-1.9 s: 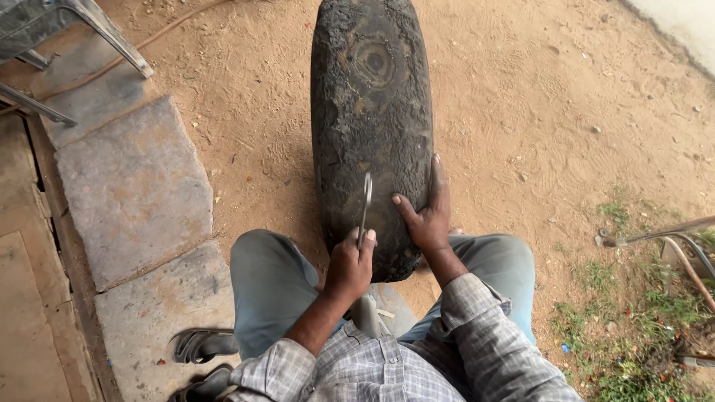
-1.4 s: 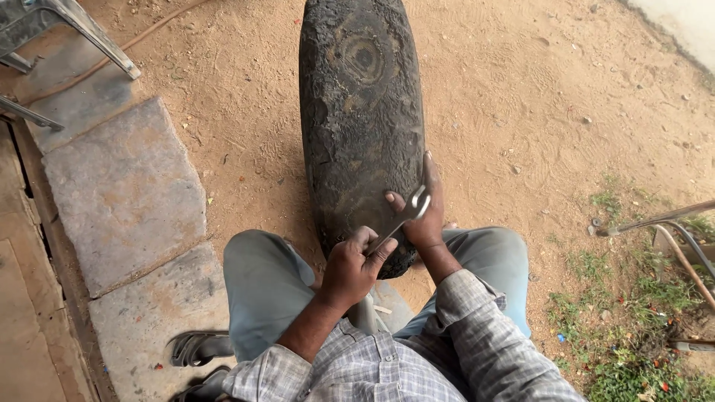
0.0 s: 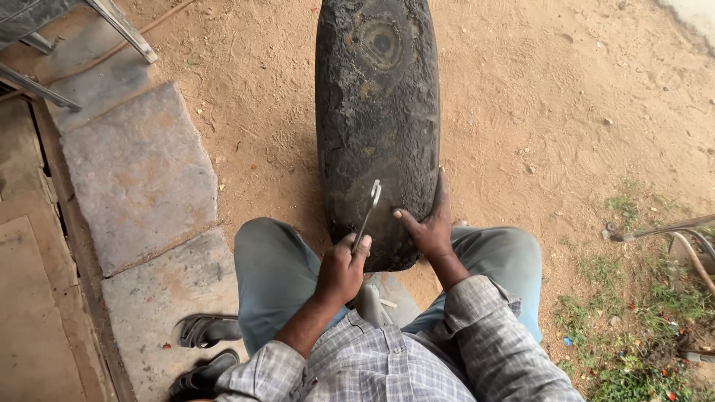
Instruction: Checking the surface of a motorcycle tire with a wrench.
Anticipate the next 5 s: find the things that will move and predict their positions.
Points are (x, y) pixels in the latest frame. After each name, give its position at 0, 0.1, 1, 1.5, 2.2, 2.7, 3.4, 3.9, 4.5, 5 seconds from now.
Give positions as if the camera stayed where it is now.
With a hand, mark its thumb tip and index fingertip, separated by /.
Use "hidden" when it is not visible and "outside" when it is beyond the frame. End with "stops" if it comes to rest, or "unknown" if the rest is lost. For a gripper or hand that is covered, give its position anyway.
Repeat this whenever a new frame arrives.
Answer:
silver open-end wrench: (365, 220) (370, 233) (355, 224) (387, 227) (399, 215) (405, 229) (368, 246) (349, 227) (368, 240) (391, 238)
left hand: (366, 237)/(365, 251) (368, 239)/(365, 252) (362, 244)/(364, 259) (381, 236)/(375, 242) (394, 233)/(385, 239) (392, 246)/(382, 257) (367, 253)/(361, 258) (358, 247)/(357, 257) (368, 253)/(364, 264) (379, 252)/(373, 259)
right hand: (392, 211)/(444, 168) (393, 213)/(443, 168) (394, 211)/(445, 169) (401, 210)/(447, 167) (442, 193)/(430, 194) (434, 201)/(431, 189) (432, 196)/(433, 187) stops

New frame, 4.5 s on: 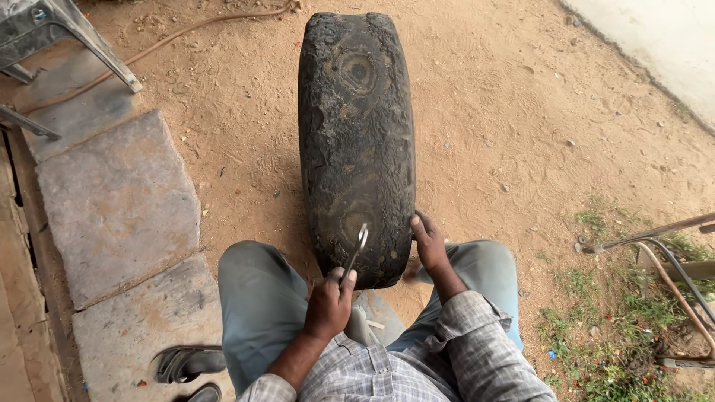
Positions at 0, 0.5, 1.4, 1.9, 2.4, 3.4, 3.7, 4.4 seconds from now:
worn black tire: (356, 148) (357, 148) (353, 156) (340, 156) (338, 151) (354, 153) (357, 145) (352, 159)
silver open-end wrench: (352, 259) (375, 257) (282, 217) (266, 197) (257, 214) (266, 193) (274, 208) (273, 196)
left hand: (352, 272)/(348, 284) (364, 271)/(358, 278) (295, 227)/(306, 231) (282, 209)/(298, 210) (278, 224)/(285, 231) (281, 215)/(282, 219) (289, 228)/(298, 224) (299, 219)/(303, 216)
right hand: (414, 214)/(415, 207) (413, 215)/(416, 207) (407, 197)/(395, 197) (396, 164)/(375, 173) (410, 186)/(385, 187) (384, 255)/(404, 215) (382, 262)/(400, 221) (380, 274)/(393, 226)

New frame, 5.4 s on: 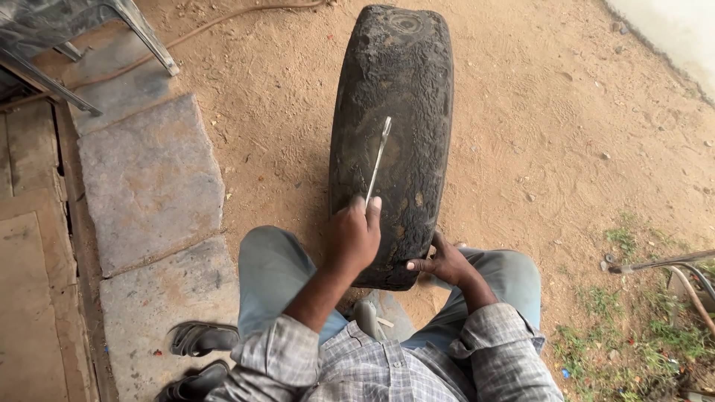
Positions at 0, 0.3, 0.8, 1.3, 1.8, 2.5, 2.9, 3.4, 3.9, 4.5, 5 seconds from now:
worn black tire: (392, 145) (390, 144) (390, 142) (388, 143) (386, 142) (385, 145) (380, 144) (382, 142) (374, 140) (386, 145) (390, 146)
silver open-end wrench: (375, 170) (392, 179) (371, 175) (340, 173) (412, 184) (429, 185) (399, 174) (407, 188) (399, 185) (395, 169) (387, 151)
left hand: (373, 197)/(370, 209) (387, 209)/(381, 221) (379, 205)/(383, 211) (350, 199)/(348, 214) (406, 209)/(396, 220) (415, 211)/(407, 207) (390, 201)/(383, 196) (386, 211)/(382, 202) (380, 211)/(375, 200) (382, 197)/(376, 198) (374, 184)/(369, 186)

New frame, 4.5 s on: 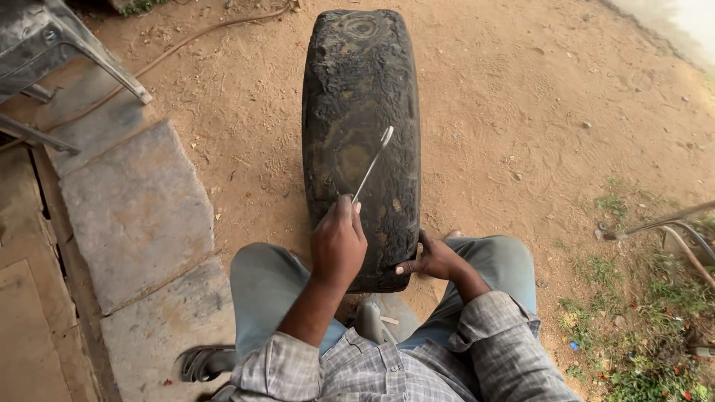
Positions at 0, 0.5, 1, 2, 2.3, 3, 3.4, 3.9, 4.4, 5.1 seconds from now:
worn black tire: (361, 148) (364, 149) (364, 154) (369, 148) (371, 151) stops
silver open-end wrench: (368, 174) (357, 158) (347, 144) (308, 188) (308, 186) (312, 215) (311, 220) (317, 227) (318, 233) (324, 217)
left hand: (358, 204)/(353, 205) (348, 192)/(344, 194) (338, 177)/(333, 180) (319, 212)/(324, 223) (316, 216)/(314, 225) (324, 242)/(326, 242) (325, 247)/(327, 251) (328, 254)/(333, 262) (331, 260)/(333, 262) (338, 244)/(336, 251)

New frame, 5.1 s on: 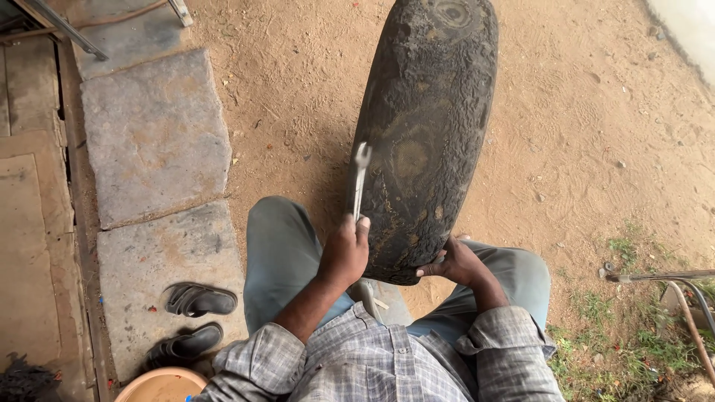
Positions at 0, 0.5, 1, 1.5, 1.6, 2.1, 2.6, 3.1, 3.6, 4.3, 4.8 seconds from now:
silver open-end wrench: (359, 190) (349, 192) (358, 191) (404, 210) (402, 207) (419, 200) (460, 201) (412, 172) (401, 186) (433, 187) (455, 195)
left hand: (367, 221)/(362, 227) (362, 217)/(363, 217) (363, 216)/(369, 224) (398, 230)/(406, 236) (397, 228)/(412, 232) (374, 225)/(348, 203) (390, 193)/(350, 153) (392, 176)/(354, 137) (357, 166)/(356, 142) (359, 163)/(348, 143) (360, 163)/(348, 145)
right hand: (418, 275)/(429, 225) (418, 276)/(431, 223) (414, 276)/(435, 245) (398, 262)/(388, 245) (400, 261)/(389, 244) (425, 239)/(415, 237) (455, 227)/(454, 208) (426, 210)/(431, 212) (418, 220)/(425, 220) (439, 226)/(449, 235) (450, 222)/(456, 227)

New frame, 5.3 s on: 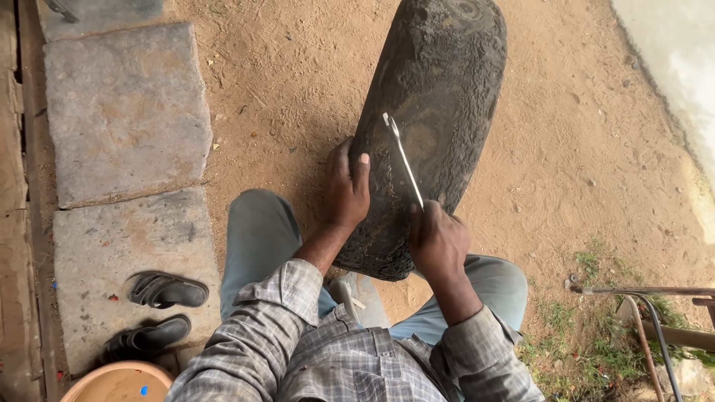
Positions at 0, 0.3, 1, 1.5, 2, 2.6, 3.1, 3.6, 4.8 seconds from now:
silver open-end wrench: (408, 170) (402, 174) (443, 193) (425, 180) (401, 185) (421, 188) (427, 182) (421, 211) (416, 206)
left hand: (363, 159)/(350, 139) (365, 159)/(350, 139) (363, 157)/(351, 137) (361, 158)/(350, 137) (362, 160)/(353, 140) (362, 158)/(350, 139) (361, 158)/(351, 138) (348, 154)/(345, 139) (347, 154)/(348, 150)
right hand: (416, 211)/(423, 221) (411, 212)/(418, 219) (440, 232)/(443, 234) (423, 221)/(430, 234) (412, 216)/(417, 213) (426, 225)/(430, 223) (431, 222)/(438, 231) (426, 233)/(430, 231) (425, 241)/(433, 252)

